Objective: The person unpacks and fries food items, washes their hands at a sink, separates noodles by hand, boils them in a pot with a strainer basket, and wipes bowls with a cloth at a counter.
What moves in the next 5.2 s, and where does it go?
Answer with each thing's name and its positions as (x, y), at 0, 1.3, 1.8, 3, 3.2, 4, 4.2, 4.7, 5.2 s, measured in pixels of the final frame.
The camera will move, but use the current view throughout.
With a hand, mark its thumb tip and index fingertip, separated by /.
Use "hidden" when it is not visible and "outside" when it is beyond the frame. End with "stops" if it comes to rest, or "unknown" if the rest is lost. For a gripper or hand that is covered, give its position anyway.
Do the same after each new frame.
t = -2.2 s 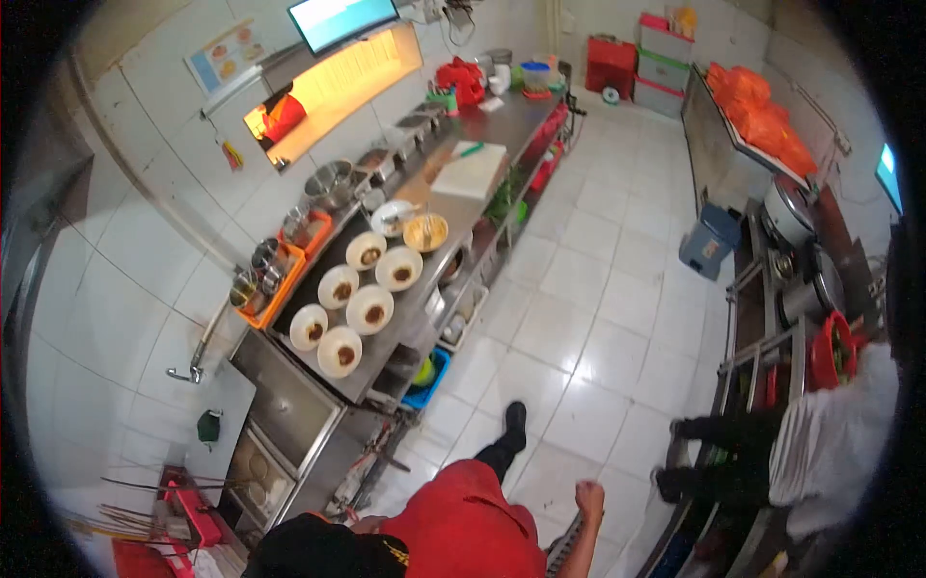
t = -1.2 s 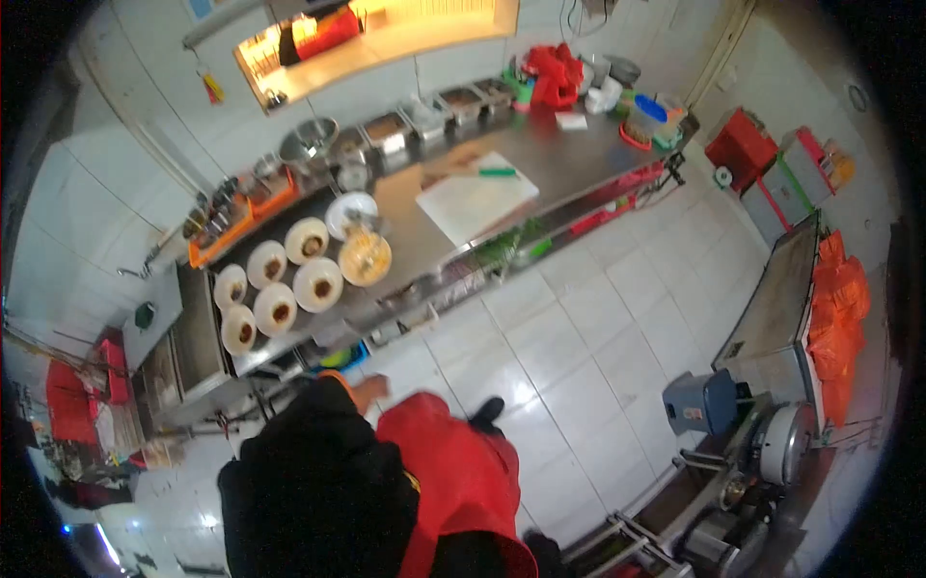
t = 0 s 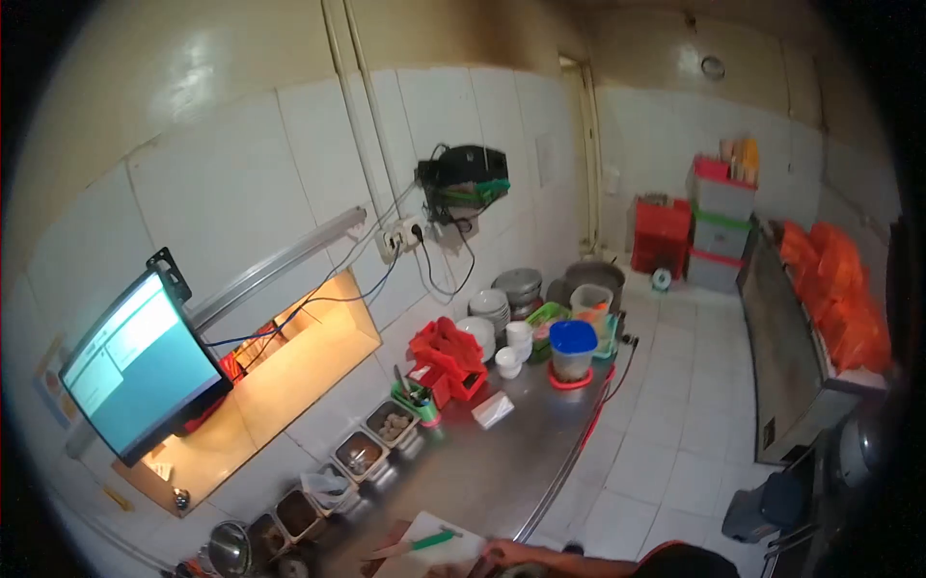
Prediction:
large white bowl: (476, 337) (473, 312) (477, 354) (431, 423) (432, 428) (420, 444) (419, 447) (415, 420) (398, 439)
red cloth: (447, 353) (447, 353) (447, 353) (441, 434) (445, 430) (434, 446) (442, 462) (441, 440) (475, 423)
left hand: outside/(452, 569) (509, 434)/(505, 432) (457, 384)/(473, 389) (409, 450)/(415, 447) (411, 451)/(417, 451) (393, 464)/(398, 467) (394, 469)/(395, 472) (393, 436)/(390, 438) (369, 465)/(368, 468)
right hand: (486, 558)/(480, 555) (483, 324)/(477, 321) (507, 377)/(498, 375) (458, 458)/(431, 452) (444, 454)/(423, 443) (447, 460)/(421, 445) (471, 464)/(439, 462) (451, 448)/(429, 440) (465, 376)/(453, 380)

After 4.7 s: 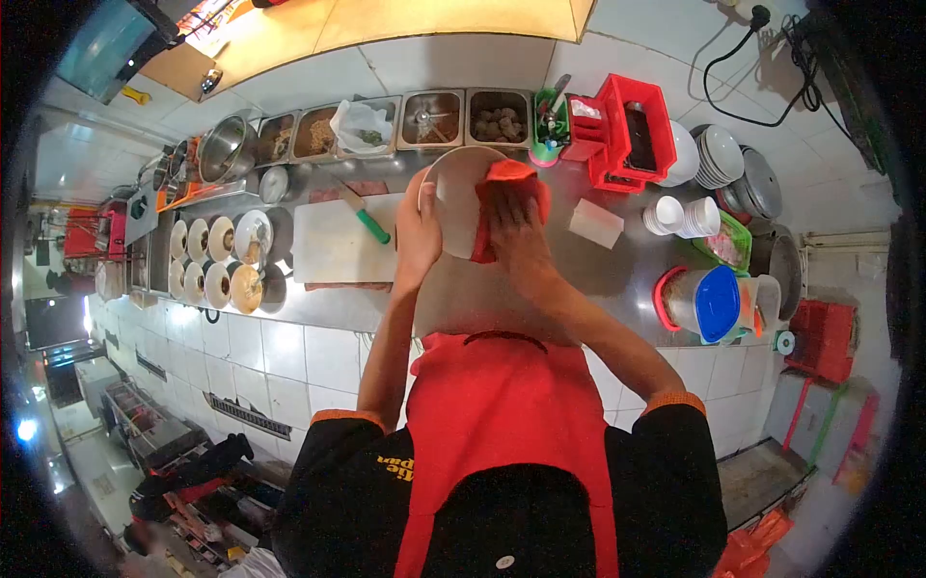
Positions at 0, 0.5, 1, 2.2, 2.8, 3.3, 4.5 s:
large white bowl: (472, 202) (437, 191) (476, 198) (484, 208) (509, 202) (452, 178) (496, 220)
red cloth: (509, 207) (547, 256) (480, 242) (498, 233) (506, 214) (562, 262) (506, 238)
left hand: (434, 181)/(440, 169) (370, 189)/(383, 175) (409, 185)/(423, 170) (443, 186)/(444, 179) (469, 172)/(472, 161) (380, 167)/(383, 156) (449, 192)/(464, 215)
right hand: (496, 240)/(487, 206) (602, 225)/(589, 199) (469, 300)/(450, 226) (469, 255)/(480, 193) (474, 239)/(488, 184) (601, 262)/(592, 231) (482, 268)/(461, 219)

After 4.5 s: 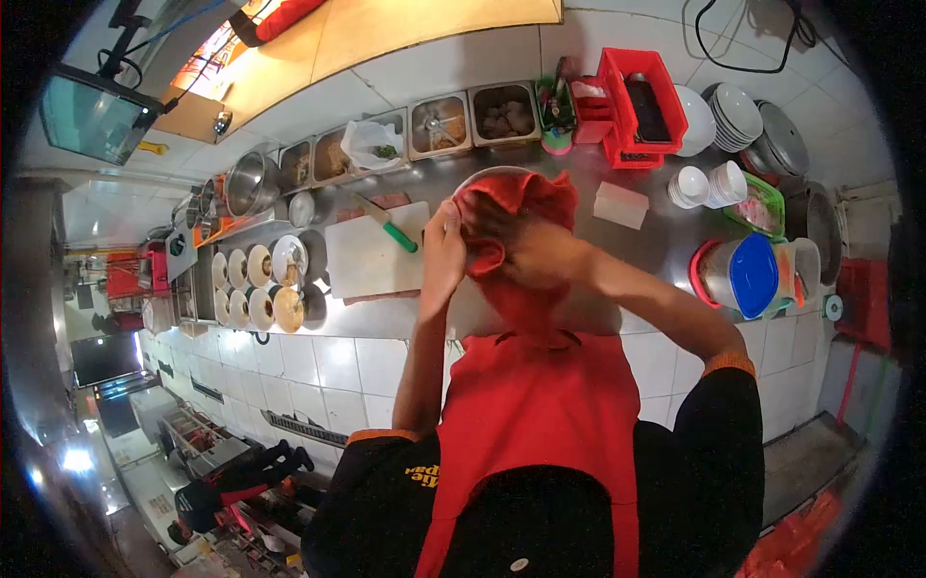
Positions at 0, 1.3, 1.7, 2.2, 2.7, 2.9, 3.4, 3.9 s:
large white bowl: (501, 218) (456, 194) (472, 194) (479, 208) (453, 185) (477, 189) (451, 202) (478, 210)
red cloth: (518, 234) (553, 239) (476, 196) (476, 205) (488, 232) (486, 189) (554, 280) (495, 263)
left hand: (448, 199)/(470, 218) (390, 209)/(403, 196) (406, 199)/(422, 180) (419, 184)/(435, 177) (377, 167)/(398, 167) (409, 163)/(429, 161) (387, 175)/(410, 173) (437, 186)/(446, 189)
right hand: (493, 268)/(465, 223) (539, 199)/(544, 187) (467, 251)/(449, 207) (471, 287)/(453, 215) (512, 262)/(485, 213) (468, 239)/(463, 183) (563, 301)/(547, 263) (493, 289)/(475, 260)

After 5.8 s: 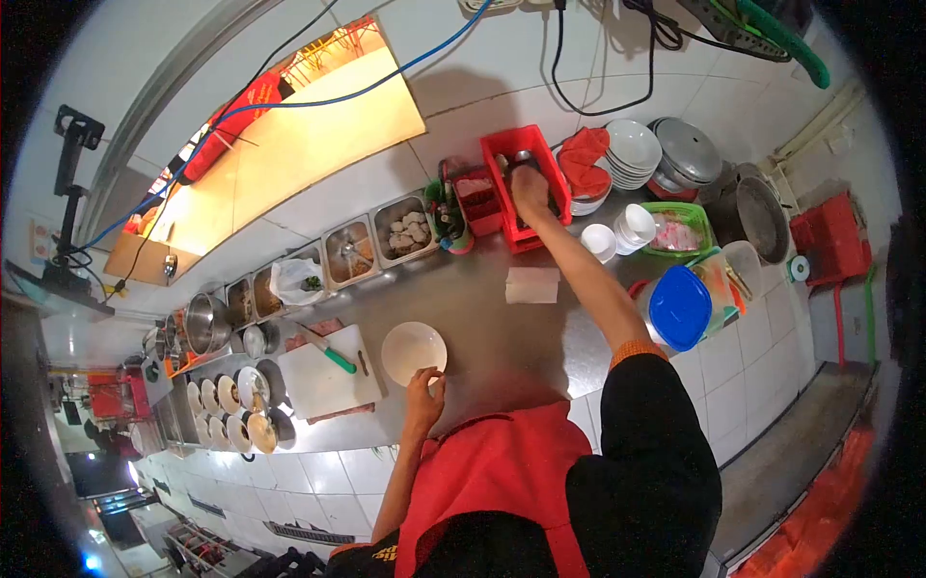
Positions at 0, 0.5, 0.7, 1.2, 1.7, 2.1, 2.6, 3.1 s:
metal spoon: hidden hidden hidden hidden hidden (527, 178) (442, 376) (422, 379)
left hand: (441, 377)/(440, 375) (458, 368)/(456, 364) (468, 369)/(464, 365) (470, 372)/(467, 366) (473, 369)/(470, 362) (467, 342)/(468, 338) (431, 356)/(445, 353) (426, 377)/(437, 376)
right hand: (515, 178)/(517, 179) (510, 181)/(510, 172) (511, 178)/(509, 166) (513, 166)/(515, 164) (511, 174)/(512, 167) (526, 173)/(520, 175) (490, 302)/(491, 298) (516, 224)/(534, 220)

